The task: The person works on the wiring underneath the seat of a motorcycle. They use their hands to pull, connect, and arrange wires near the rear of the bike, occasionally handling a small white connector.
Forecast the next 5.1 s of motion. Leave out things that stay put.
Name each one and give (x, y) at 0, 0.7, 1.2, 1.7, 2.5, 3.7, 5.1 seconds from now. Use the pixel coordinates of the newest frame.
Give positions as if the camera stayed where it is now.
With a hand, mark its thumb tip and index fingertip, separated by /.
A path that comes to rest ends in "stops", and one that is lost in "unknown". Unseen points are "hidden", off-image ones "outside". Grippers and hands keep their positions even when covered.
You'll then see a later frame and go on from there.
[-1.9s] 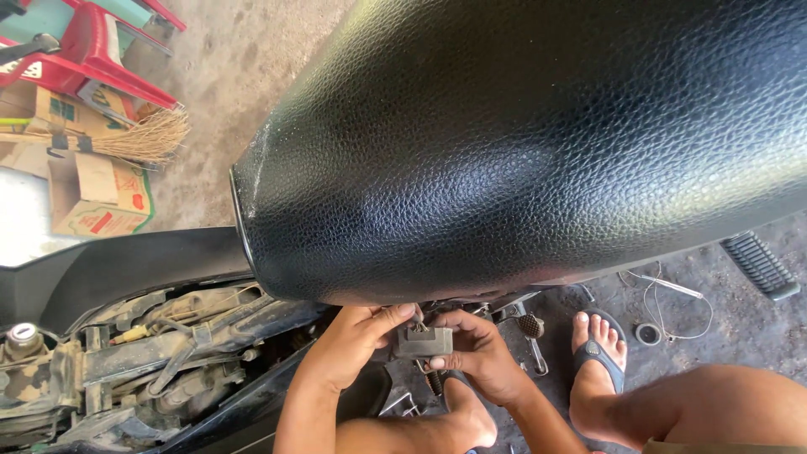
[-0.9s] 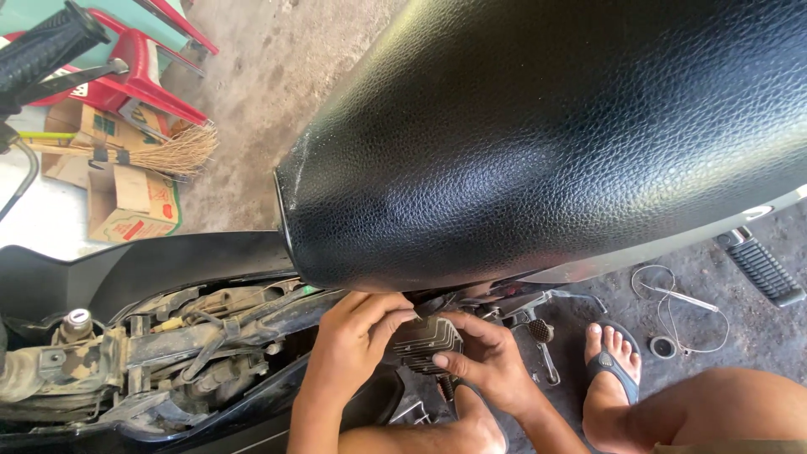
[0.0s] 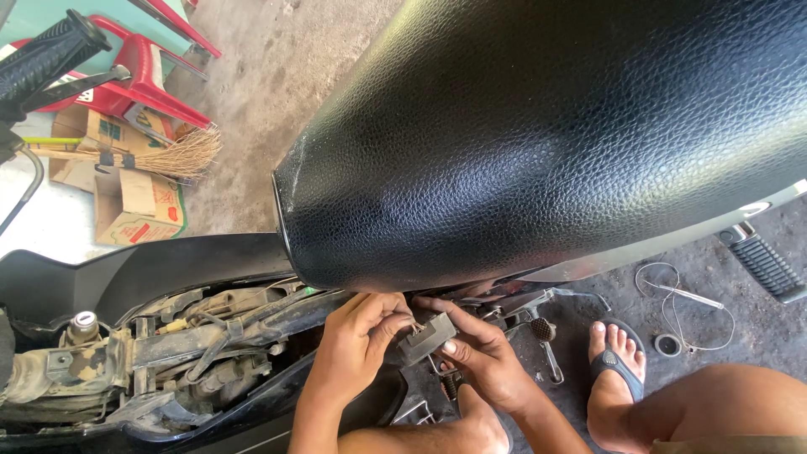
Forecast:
gray finned regulator with cable: (426, 339) (421, 342) (424, 341) (399, 334) (391, 324) (401, 335) (403, 349)
left hand: (407, 316)/(399, 310) (415, 337)/(409, 325) (419, 335)/(413, 324) (398, 350)/(384, 313) (371, 322)/(373, 277) (404, 350)/(402, 290) (399, 312)/(406, 316)
right hand: (444, 341)/(430, 301) (430, 345)/(424, 319) (432, 346)/(426, 319) (419, 356)/(415, 324) (398, 385)/(402, 348) (416, 358)/(414, 336) (431, 356)/(417, 343)

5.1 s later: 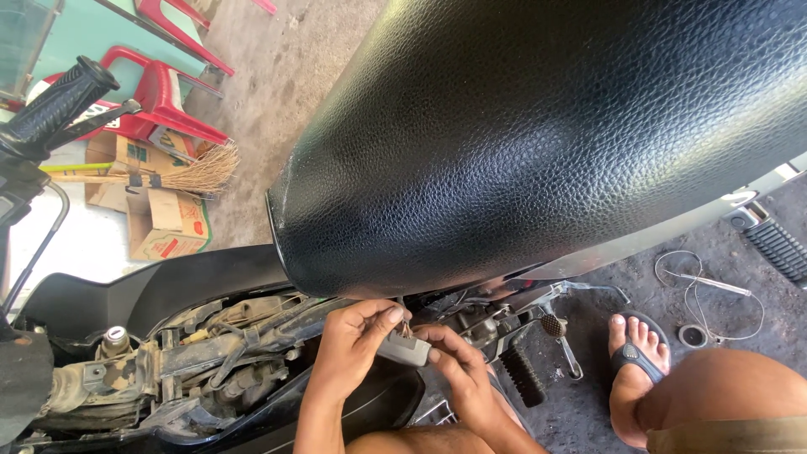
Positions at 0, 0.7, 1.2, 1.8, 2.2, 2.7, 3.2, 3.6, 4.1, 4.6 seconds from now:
gray finned regulator with cable: (405, 349) (408, 351) (411, 356) (431, 356) (429, 349) (427, 339) stops
left hand: (398, 313)/(405, 317) (407, 313)/(409, 318) (410, 335)/(409, 333) (391, 276)/(385, 266) (389, 260)/(384, 248) (373, 259)/(375, 246) (367, 255)/(374, 250) (371, 256)/(376, 249) stops
right hand: (432, 355)/(419, 343) (438, 344)/(415, 336) (440, 350)/(415, 343) (414, 341)/(415, 329) (409, 341)/(415, 328) (418, 252)/(417, 239) (417, 246)/(427, 234) (438, 245)/(441, 232) (417, 246)/(431, 243) (420, 250)/(416, 235)

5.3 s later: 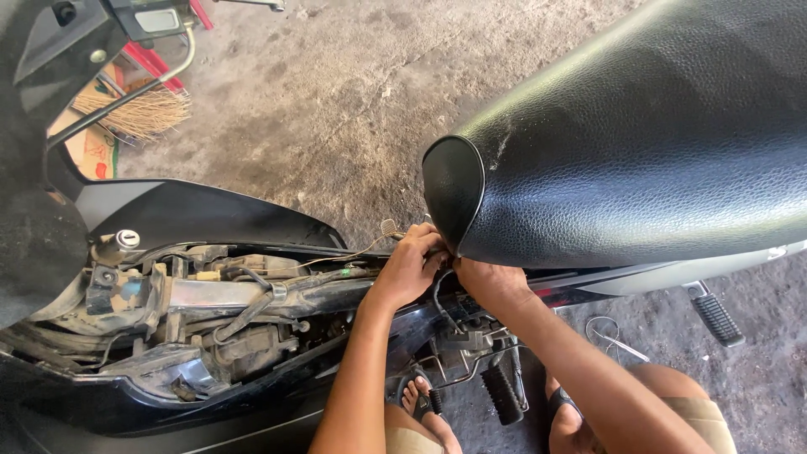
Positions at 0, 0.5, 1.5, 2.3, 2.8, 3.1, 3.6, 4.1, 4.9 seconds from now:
left hand: (444, 257)/(449, 248) (445, 256)/(452, 247) (445, 255)/(449, 243) (442, 252)/(444, 239) (439, 249)/(442, 237) (436, 247)/(437, 238) (429, 238)/(418, 218) (433, 228)/(423, 214) (439, 232)/(427, 216)
right hand: (459, 260)/(465, 253) (468, 265)/(475, 253) (457, 260)/(459, 255) (457, 268)/(463, 257) (466, 317)/(457, 292) (449, 293)/(452, 287) (457, 261)/(455, 245) (461, 251)/(448, 224) (461, 253)/(451, 234)

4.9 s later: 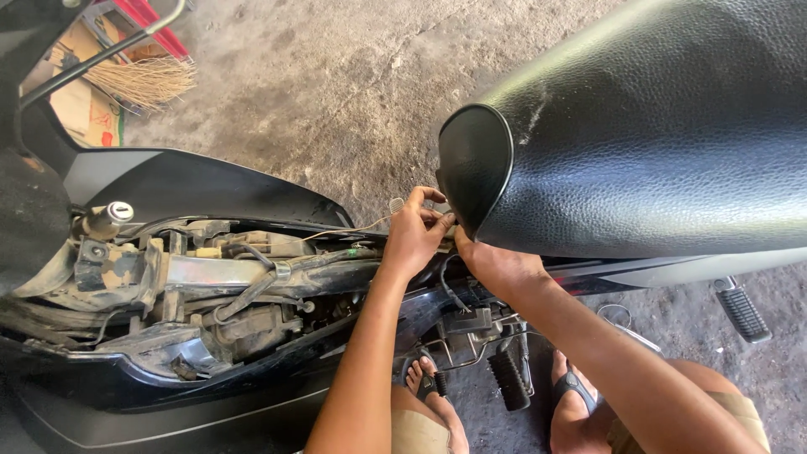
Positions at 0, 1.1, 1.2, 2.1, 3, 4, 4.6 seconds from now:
left hand: (454, 216)/(441, 199) (454, 216)/(439, 200) (455, 216)/(440, 200) (451, 225)/(458, 208) (452, 233)/(450, 216) (442, 231)/(420, 208) (434, 203)/(432, 193)
right hand: (477, 240)/(467, 219) (482, 243)/(480, 229) (483, 243)/(481, 229) (477, 243)/(478, 233) (466, 267)/(462, 261) (457, 255)/(457, 253) (454, 259)/(459, 252)

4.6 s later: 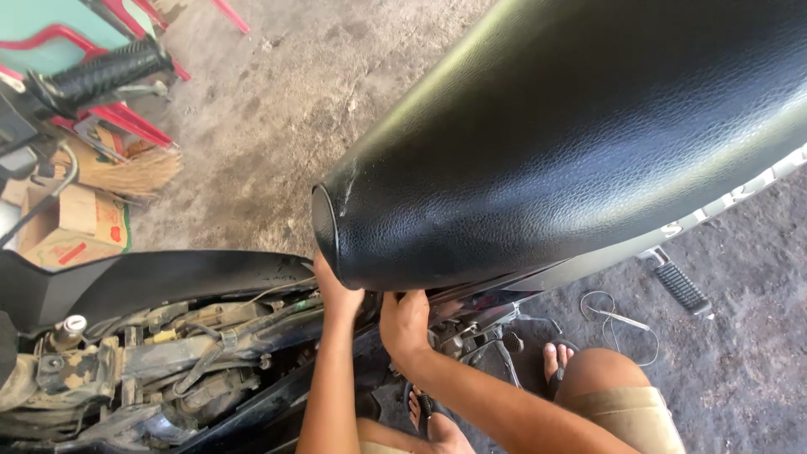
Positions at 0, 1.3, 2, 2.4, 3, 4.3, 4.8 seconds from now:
left hand: (354, 244)/(352, 235) (416, 262)/(408, 230) (386, 273)/(376, 253) (363, 265)/(359, 249) (370, 269)/(373, 257) (382, 277)/(376, 263) (377, 255)/(376, 248)
right hand: (386, 287)/(394, 278) (365, 322)/(381, 292) (387, 311)/(383, 304) (383, 311)/(380, 303) (389, 293)/(386, 281) (379, 263)/(400, 258) (386, 287)/(400, 284)

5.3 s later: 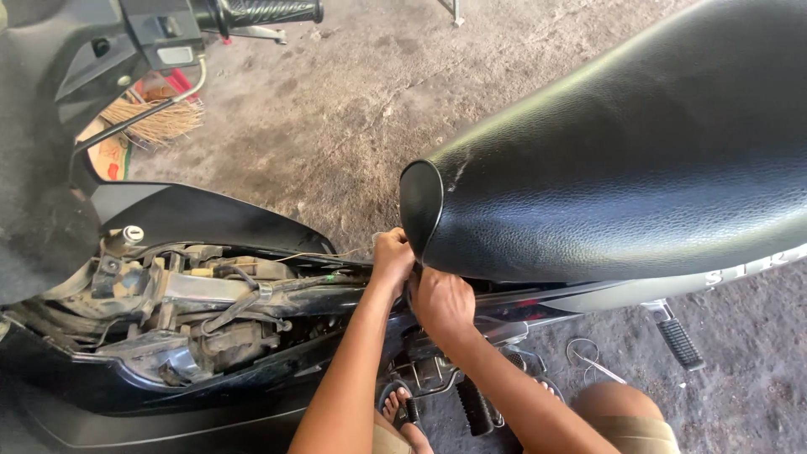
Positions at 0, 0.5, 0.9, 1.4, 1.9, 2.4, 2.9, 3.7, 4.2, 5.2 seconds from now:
left hand: (424, 236)/(423, 242) (428, 234)/(424, 242) (428, 240)/(422, 224) (423, 242)/(424, 240) (425, 250)/(417, 228) (420, 261)/(420, 210) (426, 278)/(437, 252) (433, 284)/(438, 259) (435, 288)/(437, 269) (433, 286)/(429, 260)
right hand: (412, 279)/(430, 279) (419, 279)/(428, 275) (426, 284)/(430, 272) (440, 264)/(441, 263) (441, 271)/(435, 249) (431, 273)/(441, 256) (436, 274)/(430, 263) (438, 266)/(437, 263) (433, 268)/(430, 253) (434, 272)/(436, 252)

